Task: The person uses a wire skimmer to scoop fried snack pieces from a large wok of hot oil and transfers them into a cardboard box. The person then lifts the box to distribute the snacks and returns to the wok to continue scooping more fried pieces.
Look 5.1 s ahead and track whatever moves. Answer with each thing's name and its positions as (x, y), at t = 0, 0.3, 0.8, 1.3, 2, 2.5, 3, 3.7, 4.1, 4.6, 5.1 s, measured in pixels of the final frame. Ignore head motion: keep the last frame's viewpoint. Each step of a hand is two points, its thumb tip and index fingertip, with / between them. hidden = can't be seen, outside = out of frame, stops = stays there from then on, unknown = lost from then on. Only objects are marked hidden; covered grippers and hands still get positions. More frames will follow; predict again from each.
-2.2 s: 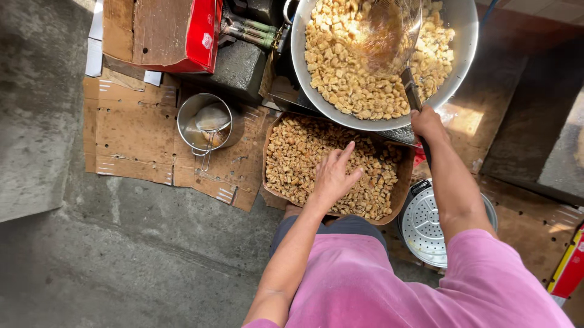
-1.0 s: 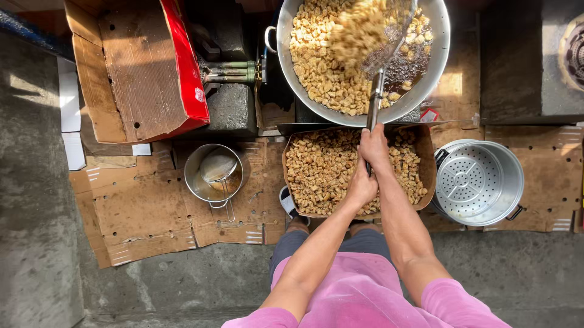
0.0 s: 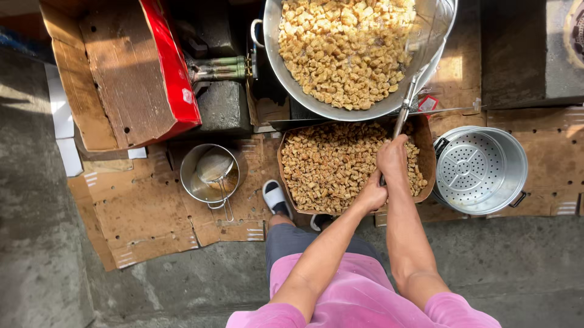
wire skimmer with black handle: (414, 78) (390, 103) (354, 87) (339, 91) (404, 116) (342, 108) (333, 86) (346, 87) (321, 86) (339, 109) (347, 102)
left hand: (392, 184)/(385, 169) (358, 190)/(360, 172) (314, 184)/(320, 164) (309, 183)/(307, 152) (353, 196)/(353, 182) (283, 175)/(293, 154) (291, 189)/(289, 161) (331, 203)/(332, 182) (320, 181)/(325, 160) (326, 166)/(327, 144) (331, 165)/(331, 145)
right hand: (387, 140)/(398, 140) (358, 152)/(370, 149) (325, 141)/(334, 145) (314, 138)/(317, 142) (364, 160)/(377, 161) (302, 140)/(307, 144) (299, 144)/(303, 148) (332, 154)/(344, 148) (323, 138)/(324, 139) (362, 156)/(366, 145) (374, 153)/(378, 139)

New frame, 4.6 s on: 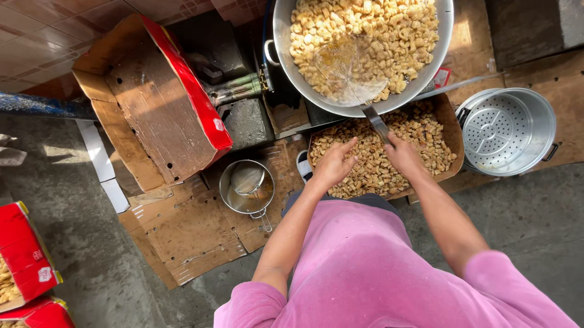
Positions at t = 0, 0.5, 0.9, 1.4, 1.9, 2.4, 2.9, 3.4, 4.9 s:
wire skimmer with black handle: (361, 100) (369, 92) (400, 78) (411, 55) (373, 78) (371, 82) (382, 89) (403, 67) (361, 79)
left hand: (356, 159)/(354, 137) (362, 158)/(358, 138) (382, 165)/(381, 144) (369, 153)/(368, 131) (348, 140)/(345, 119) (357, 142)/(352, 121) (389, 149)/(385, 128) (382, 155)/(379, 133) (348, 132)/(343, 112)
right hand: (390, 145)/(392, 134) (403, 140)/(405, 126) (421, 130)/(427, 118) (418, 107)/(422, 99) (396, 118)/(400, 106) (406, 122)/(405, 108) (421, 131)/(421, 116) (424, 118)/(429, 107) (394, 115)/(397, 100)

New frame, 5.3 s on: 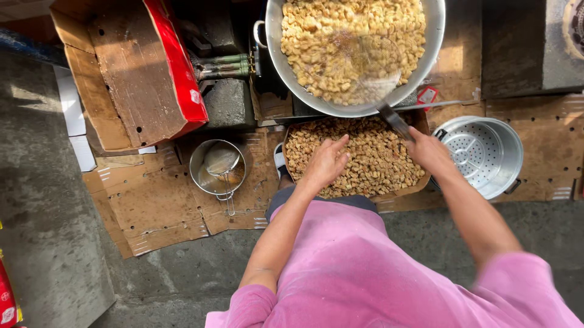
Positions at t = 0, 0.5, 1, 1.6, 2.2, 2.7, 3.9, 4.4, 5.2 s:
wire skimmer with black handle: (377, 98) (392, 76) (379, 56) (331, 74) (342, 75) (379, 80) (331, 52) (343, 68) (368, 78)
left hand: (348, 151)/(345, 131) (352, 153)/(354, 133) (329, 127)/(332, 105) (302, 127)/(303, 107) (323, 135)/(323, 116) (349, 150)/(348, 130) (311, 130)/(312, 109) (323, 130)/(323, 108) (360, 149)/(358, 130)
right hand: (407, 139)/(411, 120) (412, 127)/(421, 116) (383, 108)/(392, 100) (350, 116)/(359, 104) (374, 123)/(378, 110) (405, 126)/(410, 112) (350, 106)/(358, 97) (374, 112)/(377, 99) (391, 124)/(399, 112)

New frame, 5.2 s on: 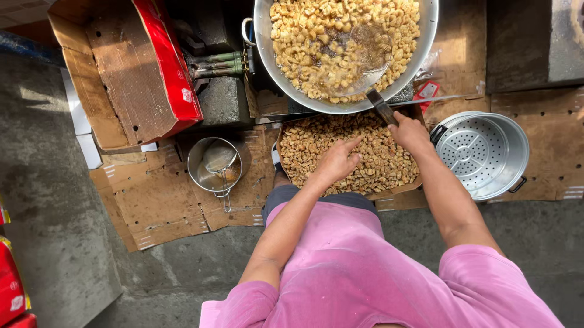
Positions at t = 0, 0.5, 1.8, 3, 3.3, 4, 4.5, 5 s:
wire skimmer with black handle: (367, 86) (376, 76) (339, 67) outside (380, 2) (371, 42) outside outside
left hand: (359, 157)/(357, 138) (407, 185)/(397, 167) (349, 180)/(338, 170) (393, 136)/(374, 117) (387, 139)/(369, 124) (383, 131)/(367, 118) (379, 113)/(362, 95) (377, 130)/(360, 114)
right hand: (390, 131)/(398, 118) (390, 142)/(394, 134) (331, 137)/(337, 131) (452, 26)/(457, 15) (414, 48)/(420, 36) (407, 89)/(410, 90) (439, 17)/(449, 7) outside

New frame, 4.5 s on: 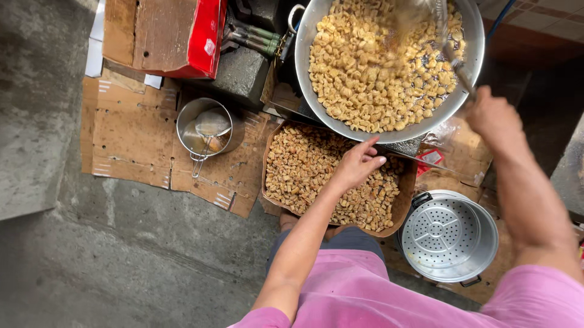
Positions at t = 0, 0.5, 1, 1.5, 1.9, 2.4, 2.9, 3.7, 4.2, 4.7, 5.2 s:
wire skimmer with black handle: (445, 46) (416, 30) (431, 82) (410, 84) (447, 106) (414, 110) (382, 98) (425, 143) (409, 152) (396, 135) (403, 151)
left hand: (383, 160)/(375, 136) (374, 173)/(365, 152) (395, 156)/(387, 134) (390, 184)/(381, 163) (399, 209)/(395, 184) (363, 195)/(361, 165) (340, 196)/(334, 163) (355, 217)/(357, 199) (327, 200)/(340, 184) (319, 202)/(330, 175) (324, 214)/(333, 199)
right hand: (468, 101)/(480, 97) (453, 57)/(460, 54) (478, 149)/(490, 147) (418, 139)/(426, 140) (418, 164)/(428, 158) (373, 155)/(380, 157) (347, 150)/(349, 152) (371, 181)/(386, 182) (351, 172)/(356, 177) (342, 166)/(342, 169) (345, 183)/(354, 186)

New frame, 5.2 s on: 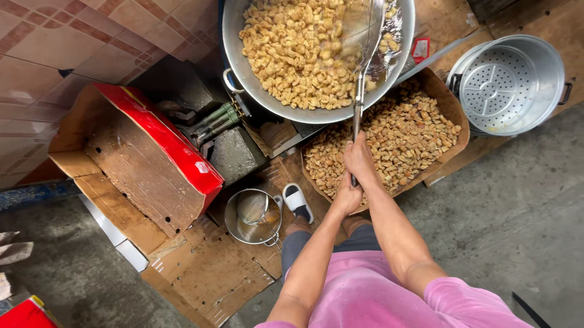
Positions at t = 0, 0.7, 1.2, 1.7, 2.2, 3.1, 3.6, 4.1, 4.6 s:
wire skimmer with black handle: (362, 71) (355, 102) (333, 75) (348, 79) (343, 74) (375, 85) (343, 102) (332, 141) (332, 141)
left hand: (364, 182)/(358, 163) (310, 188)/(309, 164) (330, 194)/(321, 168) (385, 179)/(362, 164) (410, 185)/(382, 153) (402, 173)/(381, 144) (334, 180)/(321, 171) (302, 259)/(294, 257) outside
right hand: (351, 143)/(362, 137) (316, 147)/(323, 146) (320, 145)/(326, 137) (354, 143)/(360, 141) (366, 136)/(370, 128) (393, 138)/(394, 136) (373, 134)/(372, 127) (317, 203)/(315, 197) (312, 266)/(306, 256)

